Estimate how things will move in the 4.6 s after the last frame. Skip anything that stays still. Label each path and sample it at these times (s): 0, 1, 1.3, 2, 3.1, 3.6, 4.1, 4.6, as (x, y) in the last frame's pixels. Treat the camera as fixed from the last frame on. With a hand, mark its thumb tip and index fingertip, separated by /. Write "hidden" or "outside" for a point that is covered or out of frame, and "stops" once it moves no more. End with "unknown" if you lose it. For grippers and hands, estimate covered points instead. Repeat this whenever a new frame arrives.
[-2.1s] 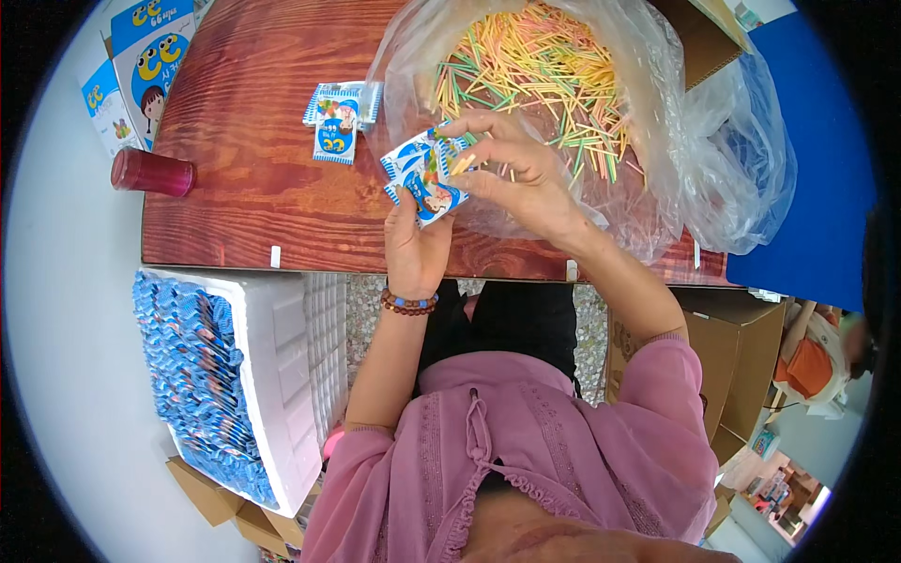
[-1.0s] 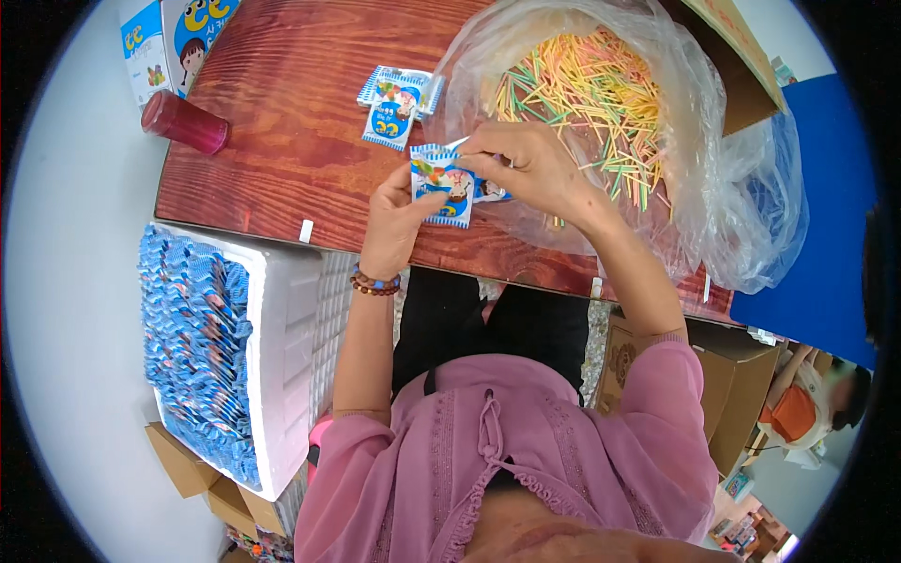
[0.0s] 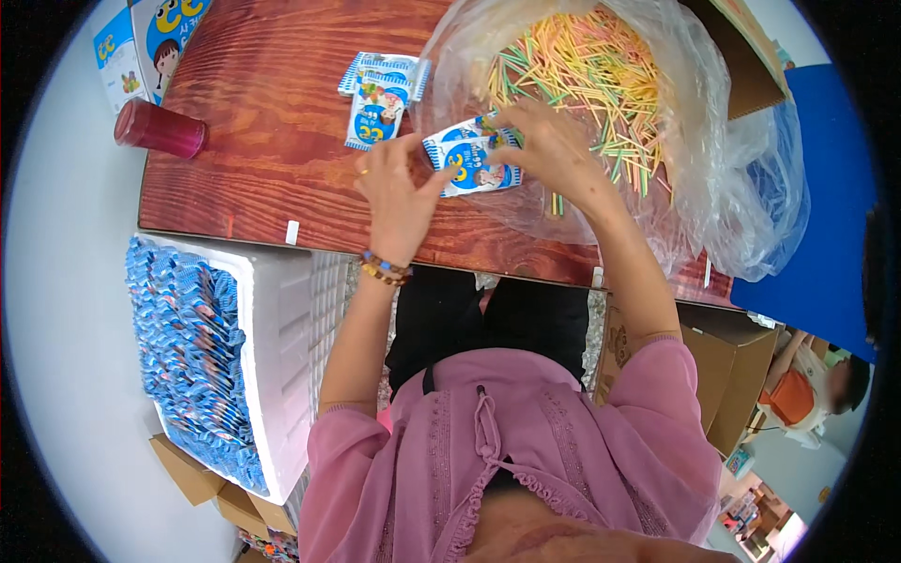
blue and white candy packet: (474, 163) (464, 145) (470, 174) (472, 179) (455, 198) (456, 198) (462, 199) (461, 205)
bunch of yellow candy sticks: hidden hidden hidden hidden hidden hidden (631, 104) (598, 127)
left hand: (447, 173)/(418, 139) (449, 144)/(448, 136) (453, 165)/(454, 156) (435, 166)/(453, 165) (431, 187)/(443, 181) (430, 188)/(444, 182) (437, 189)/(449, 180) (435, 194)/(447, 185)
right hand: (496, 151)/(498, 126) (500, 138)/(493, 139) (506, 158)/(500, 158) (553, 180)/(548, 159) (632, 88)/(629, 69) (632, 81)/(631, 66) (626, 98)/(617, 88) (586, 126)/(582, 118)

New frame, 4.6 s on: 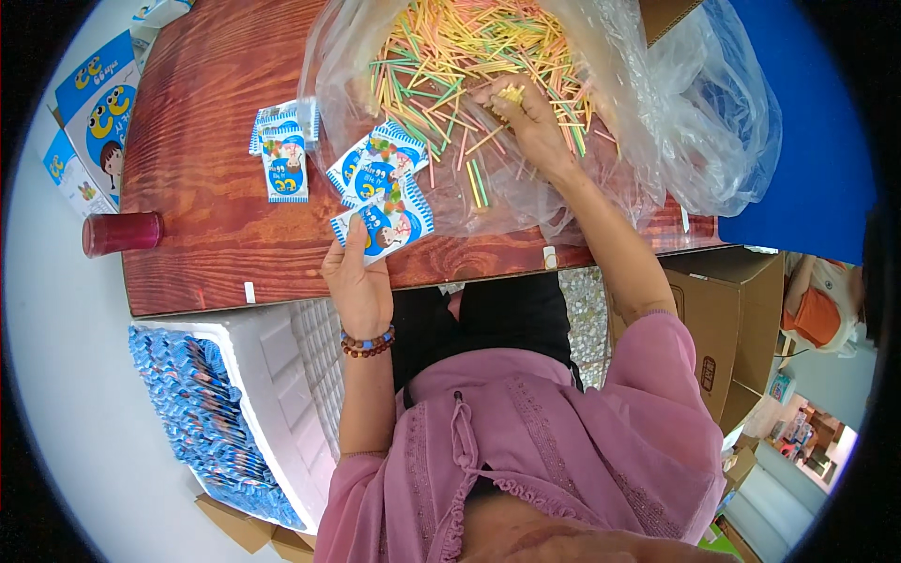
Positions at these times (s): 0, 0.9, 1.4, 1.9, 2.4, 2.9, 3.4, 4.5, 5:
blue and white candy packet: (384, 225) (386, 201) (369, 200) (314, 207) (281, 177) stops
blue and white candy packet: (381, 165) (381, 165) (381, 165) (381, 165) (381, 165) (384, 170) (386, 177) (397, 196) (399, 202)
bunch of yellow candy sticks: (507, 99) (444, 149) (383, 176) hidden hidden hidden hidden hidden hidden
left hand: (352, 225)/(361, 212) (358, 202)/(377, 188) (345, 206)/(363, 185) (290, 227)/(300, 188) (269, 213)/(254, 204) (383, 188)/(348, 179) (372, 186)/(362, 183) (356, 196)/(373, 191) (353, 203)/(373, 202)
right hand: (494, 103)/(487, 95) (461, 139)/(451, 117) (395, 178)/(374, 146) (347, 204)/(342, 184) (294, 149)/(305, 159) (391, 126)/(397, 106) (417, 157)/(405, 138) (426, 219)/(408, 197) (466, 164)/(450, 164)

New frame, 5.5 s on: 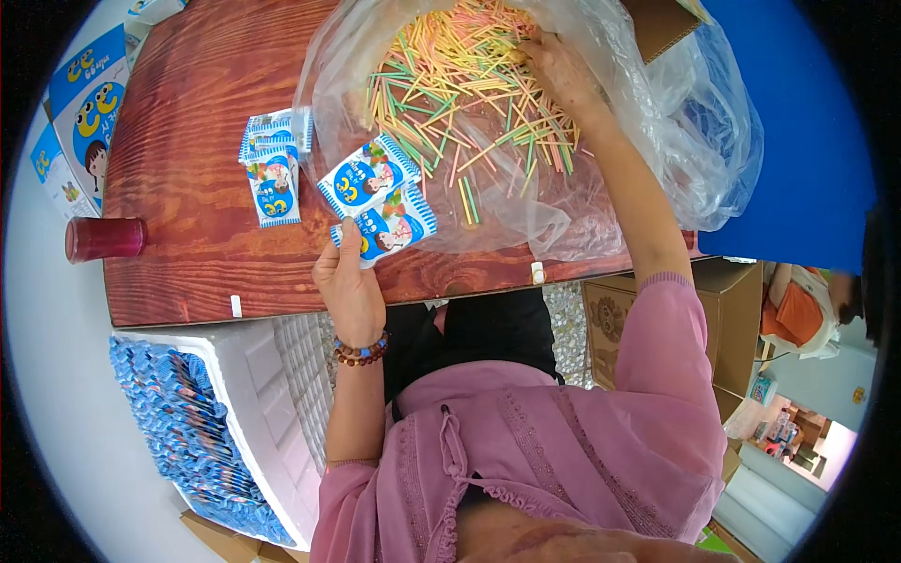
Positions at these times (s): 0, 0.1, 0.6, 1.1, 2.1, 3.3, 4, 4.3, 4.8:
blue and white candy packet: (386, 227) (389, 226) (391, 228) (391, 227) (394, 221) (348, 214) (284, 206) (275, 193) (282, 190)
bunch of yellow candy sticks: hidden hidden hidden (534, 52) (478, 128) hidden hidden hidden hidden
left hand: (344, 229)/(359, 221) (346, 228)/(361, 220) (351, 229)/(364, 218) (351, 226)/(364, 218) (350, 224)/(368, 215) (319, 220)/(339, 189) (284, 232)/(265, 215) (302, 218)/(268, 199) (306, 219)/(265, 191)
right hand: (534, 59)/(525, 47) (534, 59)/(523, 46) (534, 63)/(520, 49) (535, 52)/(530, 40) (467, 131)/(461, 121) (363, 242)/(346, 172) (304, 185)/(311, 193) (290, 166)/(295, 166) (385, 162)/(384, 137)

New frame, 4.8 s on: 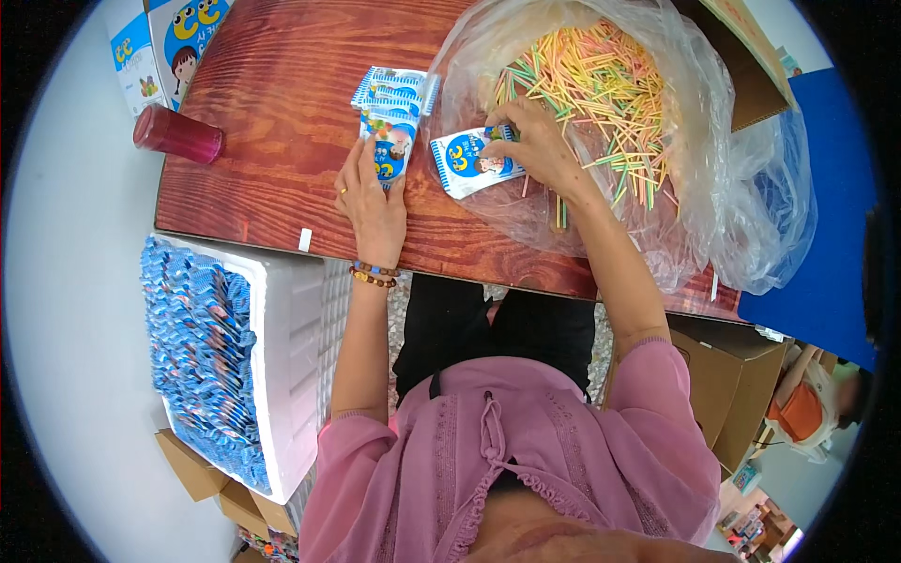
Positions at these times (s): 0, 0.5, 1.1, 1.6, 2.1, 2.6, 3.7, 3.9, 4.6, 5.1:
blue and white candy packet: (476, 152) (483, 156) (482, 144) (500, 172) (512, 182) (487, 191) (479, 197) (484, 197) (510, 182) (500, 187)
bunch of yellow candy sticks: hidden hidden hidden hidden hidden hidden (608, 119) (597, 131) (596, 150) (562, 172)
left hand: (401, 178)/(370, 139) (460, 167)/(423, 133) (465, 143)/(457, 134) (451, 159)/(464, 158) (455, 173)/(474, 172) (439, 188)/(456, 184) (434, 194)/(448, 188) (436, 194)/(450, 188) (461, 178)/(478, 173) (451, 182)/(463, 177)
right hand: (492, 148)/(497, 125) (503, 115)/(502, 113) (508, 129)/(503, 126) (561, 145)/(547, 144) (560, 183)/(555, 181) (624, 91)/(623, 81) (614, 111)/(602, 105) (591, 129)/(585, 122) (619, 136)/(598, 114) (580, 161)/(562, 138)

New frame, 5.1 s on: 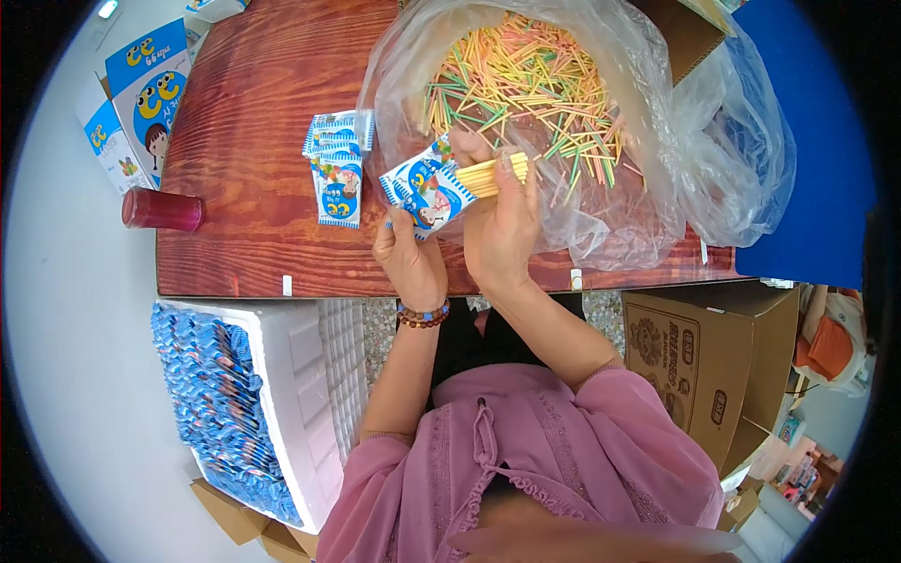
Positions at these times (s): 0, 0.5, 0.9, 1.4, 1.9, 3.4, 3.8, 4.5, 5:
blue and white candy packet: (434, 204) (406, 201) (411, 207) (413, 211) (417, 210) (347, 217) (344, 190) (345, 199) (342, 202)
bunch of yellow candy sticks: (491, 175) (436, 178) (442, 184) (444, 187) (445, 187) hidden hidden hidden hidden
few green and yellow candy sticks: hidden (513, 208) (513, 208) (522, 213) (448, 170) hidden hidden hidden hidden
left hand: (397, 209)/(409, 201) (372, 208)/(392, 197) (374, 214)/(392, 201) (376, 216)/(389, 206) (384, 215)/(394, 204) (354, 228)/(341, 212) (360, 222)/(324, 203) (356, 220)/(319, 205) (384, 210)/(337, 193)
right hand: (506, 160)/(485, 141) (491, 160)/(474, 138) (533, 172)/(534, 168) (525, 194)/(534, 189) (474, 162)/(469, 151) (362, 184)/(372, 182) (369, 149)/(375, 138) (452, 141)/(456, 138) (450, 135)/(449, 136)

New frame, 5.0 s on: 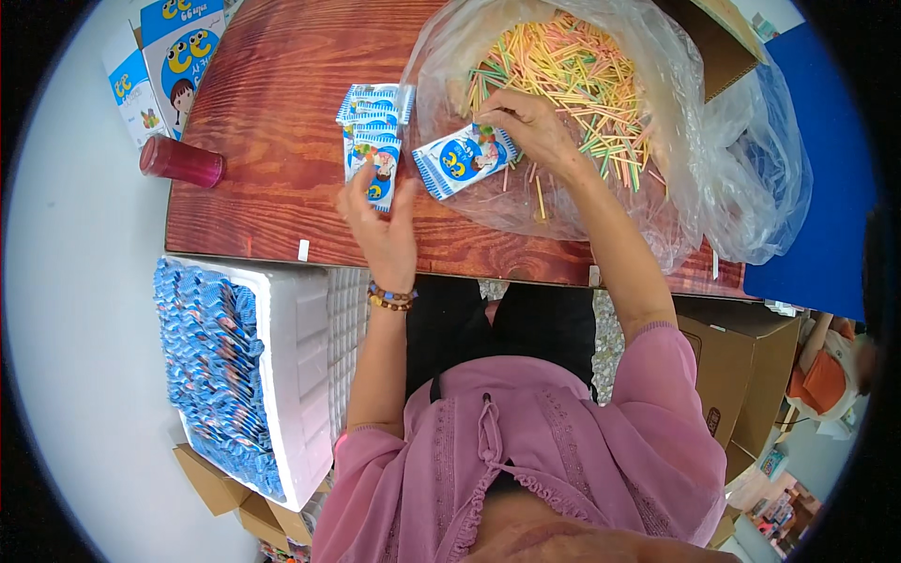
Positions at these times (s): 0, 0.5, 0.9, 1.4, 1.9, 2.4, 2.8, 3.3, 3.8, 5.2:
blue and white candy packet: (467, 155) (449, 144) (458, 169) (464, 185) (479, 203) (465, 231) (469, 228) (468, 227) (470, 225) (459, 216)
bunch of yellow and green candy sticks: hidden hidden hidden hidden hidden hidden hidden (588, 71) (579, 101) (565, 125)
left hand: (414, 184)/(368, 161) (444, 151)/(431, 145) (444, 165)/(444, 155) (434, 183)/(439, 177) (443, 191)/(454, 191) (438, 224)/(447, 219) (444, 225)/(452, 222) (444, 225)/(451, 223) (445, 226)/(450, 219) (432, 211)/(444, 210)
right hand: (487, 119)/(486, 121) (491, 118)/(489, 116) (488, 154)/(481, 150) (505, 165)/(497, 162) (515, 224)/(499, 204) (572, 91)/(568, 68) (579, 88)/(576, 75) (588, 81)/(592, 72) (565, 104)/(559, 98) (555, 124)/(550, 121)

